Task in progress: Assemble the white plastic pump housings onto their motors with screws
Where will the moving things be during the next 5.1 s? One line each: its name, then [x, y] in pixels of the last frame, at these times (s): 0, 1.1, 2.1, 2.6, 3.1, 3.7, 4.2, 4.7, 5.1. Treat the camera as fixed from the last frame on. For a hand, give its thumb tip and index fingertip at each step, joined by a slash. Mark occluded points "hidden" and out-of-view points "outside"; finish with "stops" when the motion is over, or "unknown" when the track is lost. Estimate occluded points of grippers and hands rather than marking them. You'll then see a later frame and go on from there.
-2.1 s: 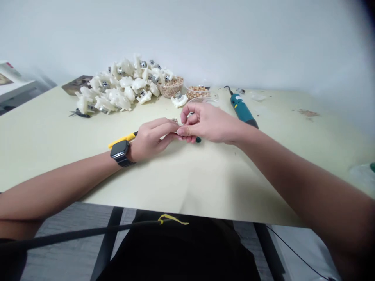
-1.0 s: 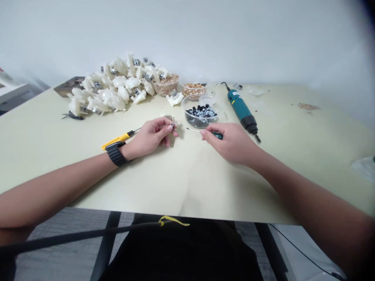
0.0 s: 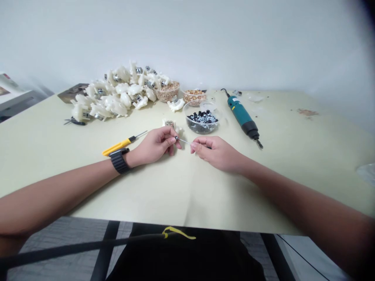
left hand: [182, 139]/[175, 140] [181, 142]/[175, 143] [174, 146]/[172, 146] stops
right hand: [189, 143]/[193, 154] [189, 141]/[192, 154] [189, 144]/[196, 155] [189, 150]/[198, 154] [191, 142]/[202, 158] [188, 147]/[201, 154] [189, 142]/[199, 158] [187, 142]/[195, 159] [186, 149]/[198, 154]

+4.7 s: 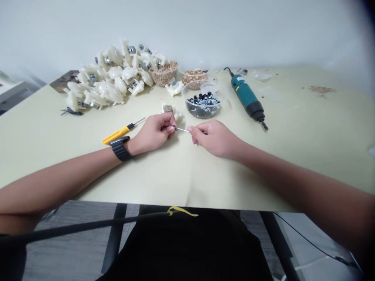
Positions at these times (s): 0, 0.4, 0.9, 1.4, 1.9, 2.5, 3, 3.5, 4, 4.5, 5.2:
right hand: [187, 128]/[196, 145] [187, 135]/[199, 140] [187, 127]/[197, 143] [187, 129]/[195, 133] [189, 135]/[196, 137] [188, 133]/[199, 136] [190, 128]/[201, 135] [190, 135]/[199, 134] [191, 136]/[202, 133] stops

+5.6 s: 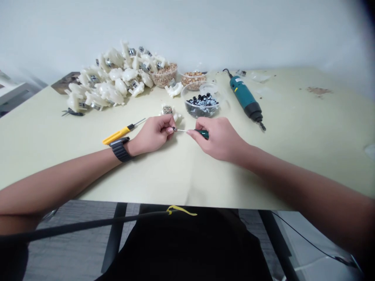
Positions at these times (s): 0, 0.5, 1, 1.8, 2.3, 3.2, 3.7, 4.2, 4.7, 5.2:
right hand: [189, 132]/[202, 136] [191, 129]/[203, 137] [189, 133]/[200, 132] [190, 135]/[202, 141] [191, 134]/[194, 138] [191, 130]/[202, 136] [190, 131]/[203, 136] [191, 130]/[203, 137] [190, 131]/[206, 138] [191, 132]/[203, 136]

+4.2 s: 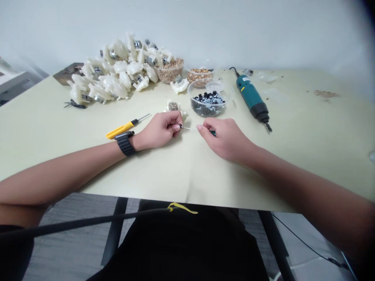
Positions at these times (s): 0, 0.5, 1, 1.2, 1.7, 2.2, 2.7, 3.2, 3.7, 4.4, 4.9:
small black plastic part: [181, 126] [181, 126] [181, 126] [180, 126] [181, 125] [180, 125] [180, 126] [180, 125] [181, 126] [184, 125] [190, 132]
left hand: [177, 130]/[178, 130] [177, 130]/[178, 130] [177, 130]/[177, 130] [177, 130]/[177, 130] [177, 130]/[178, 130] [179, 130]/[178, 129] [179, 131]/[178, 129] [179, 131]/[178, 130] [179, 131]/[180, 130] [185, 128]/[183, 127] [187, 133]/[188, 131]
right hand: [196, 128]/[209, 136] [196, 129]/[211, 136] [196, 130]/[208, 135] [196, 137]/[207, 134] [196, 134]/[206, 134] [197, 129]/[205, 131] [198, 127]/[206, 140] [196, 134]/[206, 132] [194, 135]/[207, 136] [199, 127]/[200, 127] [195, 131]/[196, 136]

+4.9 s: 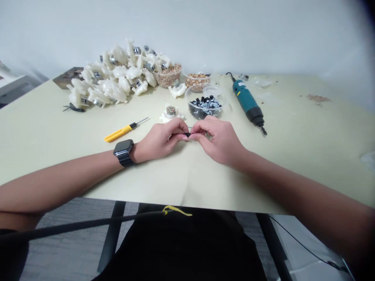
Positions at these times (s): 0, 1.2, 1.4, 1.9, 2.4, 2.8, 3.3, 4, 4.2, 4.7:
small green-handled screwdriver: [206, 133] [208, 138] [208, 139] [204, 139] [200, 139] [198, 136] hidden hidden hidden hidden
small black plastic part: [187, 135] [189, 137] [188, 136] [189, 131] [189, 127] [189, 128] stops
left hand: [185, 137]/[186, 134] [195, 138]/[187, 141] [195, 139]/[186, 141] [194, 133]/[186, 135] [196, 129]/[187, 130] [196, 131]/[186, 131] [192, 132]/[184, 132] [191, 135]/[186, 132] stops
right hand: [192, 134]/[193, 140] [193, 135]/[194, 144] [193, 135]/[193, 142] [194, 130]/[193, 135] [196, 124]/[190, 131] [194, 125]/[190, 132] [192, 127]/[190, 133] [193, 125]/[195, 139] stops

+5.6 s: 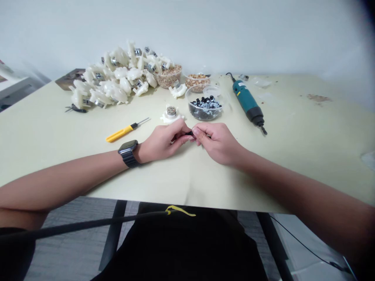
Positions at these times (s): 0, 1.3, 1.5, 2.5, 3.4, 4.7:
left hand: [191, 139]/[187, 137] [191, 140]/[188, 137] [190, 139]/[188, 137] [190, 137]/[185, 134] [190, 132]/[183, 139] [196, 137]/[184, 148]
right hand: [191, 129]/[201, 144] [190, 128]/[197, 143] [191, 128]/[198, 143] [190, 132]/[197, 144] [185, 131]/[197, 146] [192, 136]/[190, 138]

